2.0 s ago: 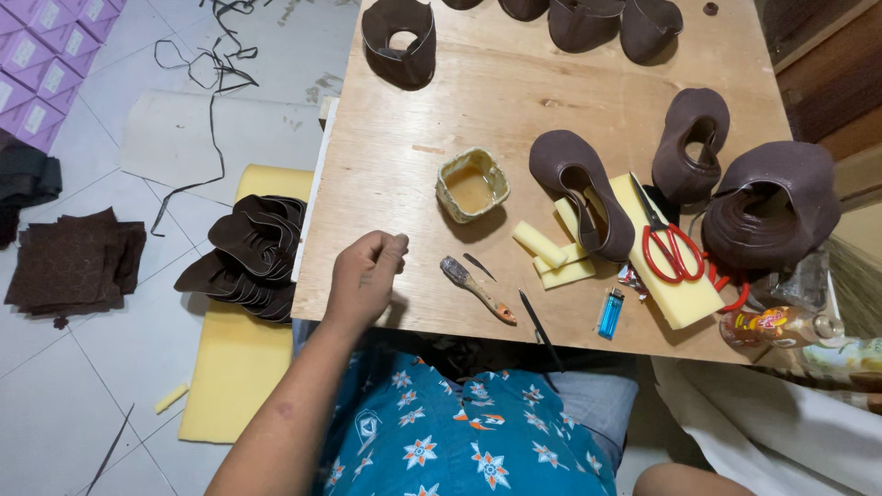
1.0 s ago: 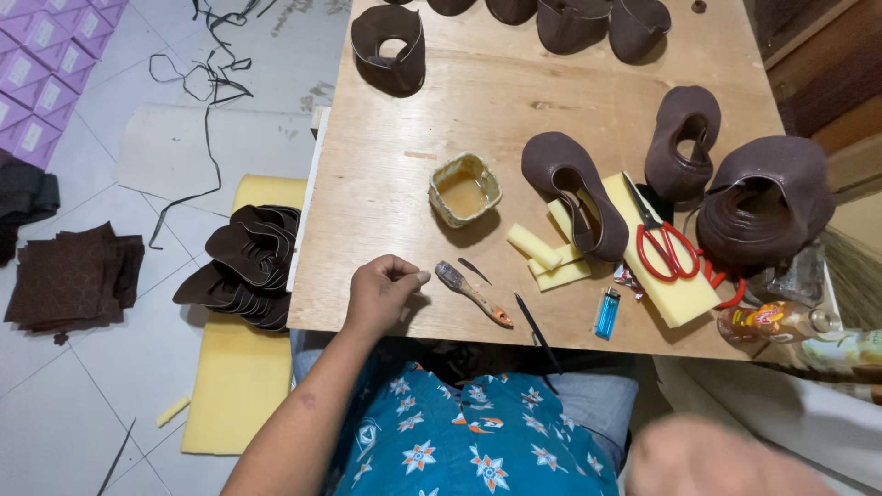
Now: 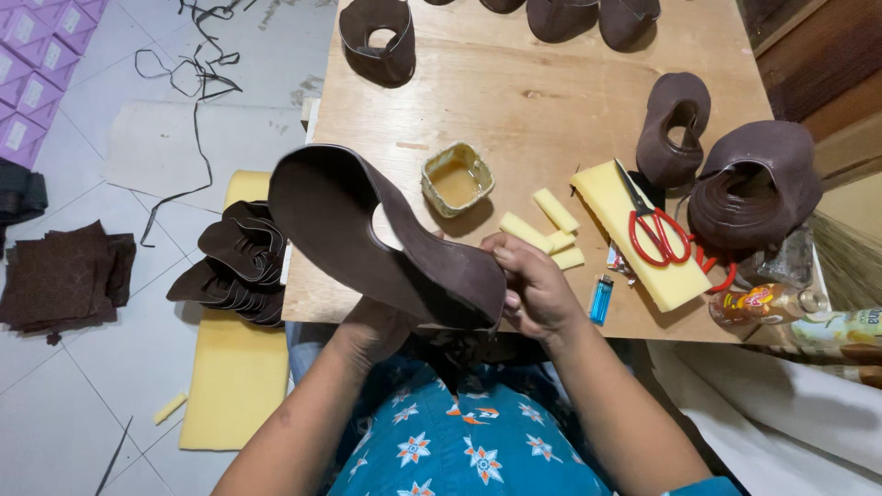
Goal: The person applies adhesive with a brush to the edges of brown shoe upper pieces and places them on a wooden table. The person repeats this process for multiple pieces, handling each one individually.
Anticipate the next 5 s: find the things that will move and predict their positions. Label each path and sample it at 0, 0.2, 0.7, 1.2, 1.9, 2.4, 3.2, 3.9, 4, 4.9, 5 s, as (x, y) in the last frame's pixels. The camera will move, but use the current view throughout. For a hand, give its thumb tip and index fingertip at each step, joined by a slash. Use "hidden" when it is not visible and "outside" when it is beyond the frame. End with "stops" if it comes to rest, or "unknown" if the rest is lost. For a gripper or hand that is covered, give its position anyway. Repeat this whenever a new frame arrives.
brown leather shoe upper: (386, 237) (366, 246) (363, 282) (332, 284) (329, 284) (331, 280) (353, 266) stops
orange-handled glue brush: hidden hidden hidden hidden hidden (461, 277) (474, 262) (501, 211) (500, 177) (446, 216) (416, 226)
left hand: (414, 277)/(433, 249) (393, 259)/(406, 241) (433, 331)/(434, 343) (430, 253)/(404, 267) (408, 253)/(400, 253) (386, 262)/(377, 241) (378, 239)/(365, 233) (374, 246)/(374, 231) (379, 242)/(376, 233) (382, 251)/(351, 233) (383, 250)/(349, 229)
right hand: (504, 250)/(487, 249) (471, 247)/(457, 245) (434, 269)/(440, 254) (430, 247)/(425, 250) (421, 251)/(427, 234) (456, 265)/(471, 248) (482, 255)/(496, 253) (495, 220)/(500, 211) (493, 185)/(499, 175) (448, 226)/(448, 214) (414, 236)/(417, 224)

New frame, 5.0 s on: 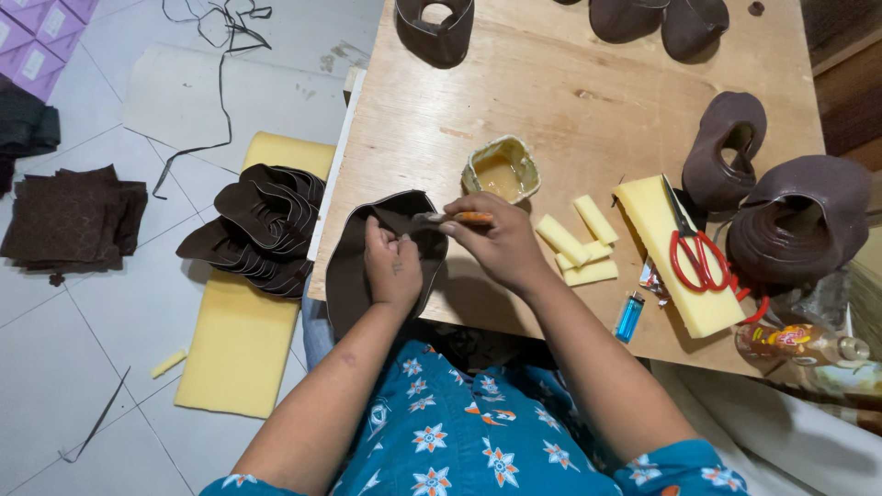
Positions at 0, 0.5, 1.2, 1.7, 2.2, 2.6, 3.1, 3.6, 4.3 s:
orange-handled glue brush: (453, 218) (435, 209) (518, 171) (527, 200) (436, 211) (437, 207) (441, 210) (444, 217) (459, 215)
left hand: (408, 235)/(375, 210) (409, 240)/(397, 218) (409, 240)/(383, 211) (409, 241)/(385, 213) (411, 240)/(399, 213) (414, 238)/(403, 211) (413, 240)/(394, 209) (412, 243)/(391, 209) (429, 251)/(418, 218)
right hand: (449, 228)/(453, 215) (431, 222)/(432, 208) (509, 171)/(517, 164) (525, 197)/(525, 187) (434, 218)/(433, 206) (437, 211)/(432, 200) (444, 219)/(442, 209) (450, 228)/(448, 219) (452, 223)/(458, 210)

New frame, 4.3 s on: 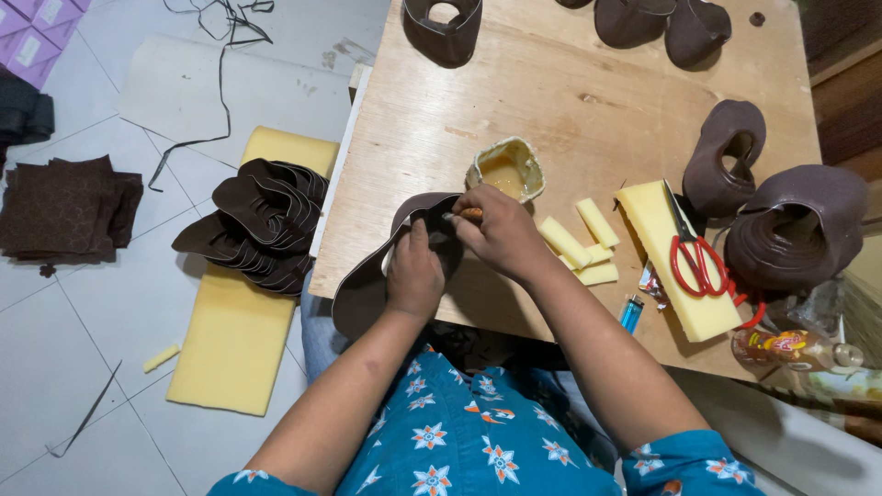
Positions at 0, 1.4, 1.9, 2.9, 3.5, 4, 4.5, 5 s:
brown leather shoe upper: (394, 262) (392, 263) (393, 262) (384, 255) (385, 255) (380, 251) (379, 246) (353, 203)
orange-handled glue brush: (462, 215) (541, 201) (477, 217) (462, 208) (454, 204) (416, 209) (495, 181) (535, 173)
left hand: (430, 250)/(419, 217) (430, 253)/(419, 221) (431, 252)/(421, 220) (415, 242)/(391, 210) (417, 235)/(405, 203) (418, 231)/(401, 207) (413, 243)/(401, 199) (399, 237)/(407, 190)
right hand: (455, 223)/(461, 210) (539, 192)/(541, 186) (474, 204)/(481, 205) (462, 216)/(465, 204) (452, 214)/(452, 204) (426, 239)/(412, 222) (500, 204)/(507, 188) (531, 177)/(544, 167)

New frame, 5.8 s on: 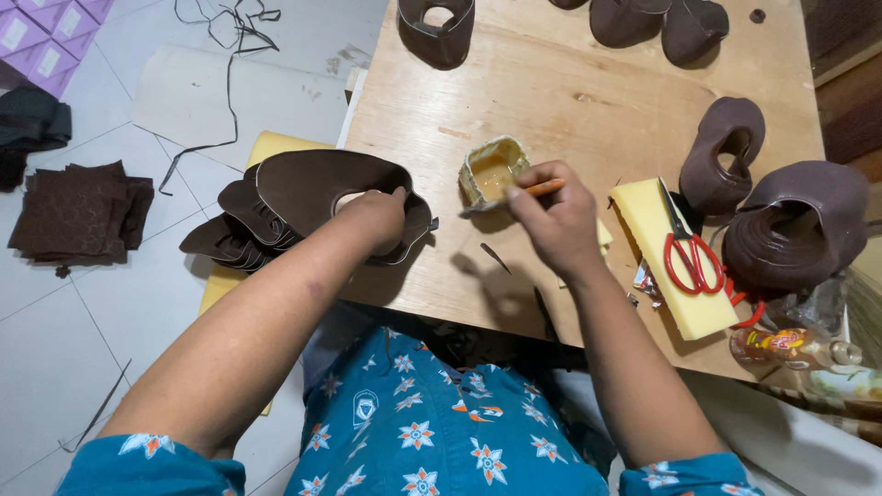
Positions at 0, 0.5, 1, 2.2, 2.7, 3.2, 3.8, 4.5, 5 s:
brown leather shoe upper: (345, 200) (345, 215) (349, 220) (361, 209) (370, 196) (367, 206) (366, 207) stops
orange-handled glue brush: (513, 197) (431, 215) (462, 236) (448, 237) (465, 229) (520, 160) (484, 223) (461, 236) (467, 236)
left hand: (385, 227)/(401, 188) (402, 241)/(410, 200) (392, 247)/(412, 207) (401, 243)/(424, 209) (405, 237)/(426, 208) (398, 252)/(413, 236) (400, 238)/(409, 245) (411, 242)/(404, 245) (412, 263)/(419, 250)
right hand: (510, 192)/(521, 186) (419, 221)/(434, 212) (455, 215)/(469, 213) (441, 241)/(450, 227) (457, 225)/(471, 216) (515, 153)/(528, 152) (487, 231)/(491, 217) (460, 250)/(462, 235) (460, 244)/(466, 231)

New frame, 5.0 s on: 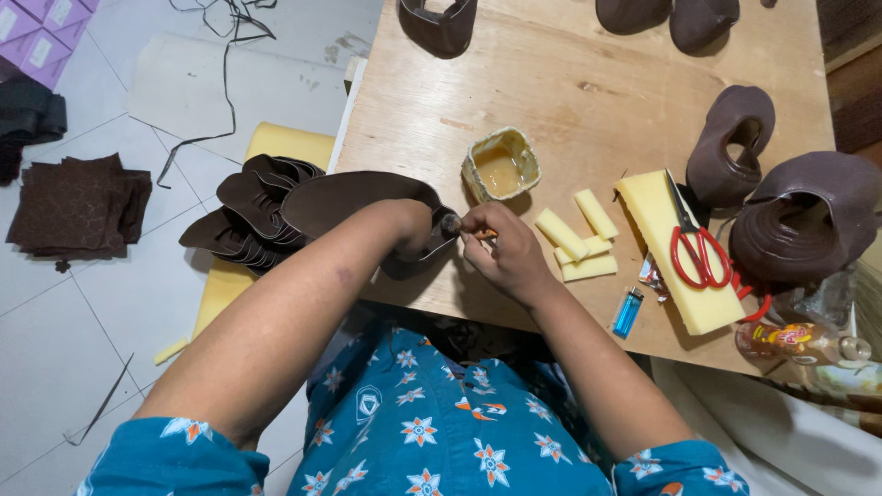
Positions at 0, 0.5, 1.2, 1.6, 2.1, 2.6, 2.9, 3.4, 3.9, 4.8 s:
brown leather shoe upper: (369, 207) (368, 200) (401, 171) (406, 165) (431, 161) (432, 167) (432, 165) (378, 159) (377, 166) (457, 178)
orange-handled glue brush: (470, 230) (472, 227) (466, 242) (468, 239) (457, 212) (447, 244) (452, 244) (440, 244) (435, 246) (471, 246)
left hand: (414, 257)/(420, 243) (422, 238)/(429, 193) (441, 254)/(393, 231) (443, 233)/(387, 214) (405, 233)/(390, 206) (408, 221)/(393, 210) (410, 223)/(392, 210) (389, 216)/(386, 211) (381, 209)/(404, 216) (417, 217)/(396, 202)
right hand: (463, 238)/(469, 225) (464, 232)/(470, 222) (460, 246)/(466, 235) (455, 244)/(462, 234) (463, 210)/(467, 206) (448, 243)/(454, 237) (453, 243)/(459, 237) (445, 248)/(446, 238) (448, 243)/(446, 240) (480, 244)/(490, 236)

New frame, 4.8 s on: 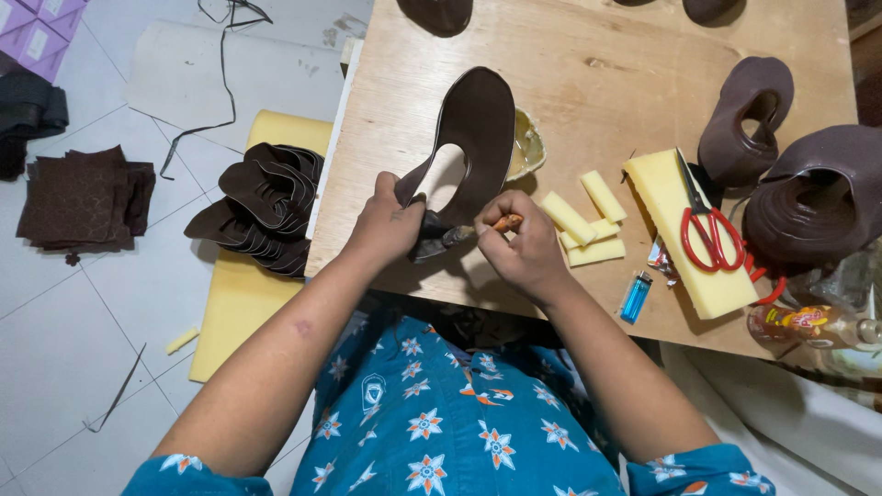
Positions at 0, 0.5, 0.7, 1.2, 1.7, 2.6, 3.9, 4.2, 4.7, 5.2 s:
brown leather shoe upper: (459, 163) (370, 163) (385, 160) (397, 172) (412, 170) (325, 168) (544, 18) outside outside outside
orange-handled glue brush: (474, 231) (495, 197) (434, 235) (438, 199) (424, 241) (454, 235) (643, 48) outside (529, 27) (558, 76)
left hand: (419, 203)/(397, 188) (363, 199)/(335, 203) (377, 199)/(347, 204) (391, 227)/(356, 217) (378, 227)/(356, 198) (354, 210)/(367, 219) (413, 183)/(407, 184) (426, 199)/(414, 196) (421, 206)/(410, 204) (417, 203)/(406, 202)
right hand: (484, 230)/(494, 221) (513, 188)/(523, 181) (436, 239)/(442, 227) (456, 187)/(457, 185) (422, 247)/(426, 235) (444, 247)/(435, 235) (594, 33)/(603, 31) outside (512, 28)/(519, 17) (539, 81)/(551, 55)

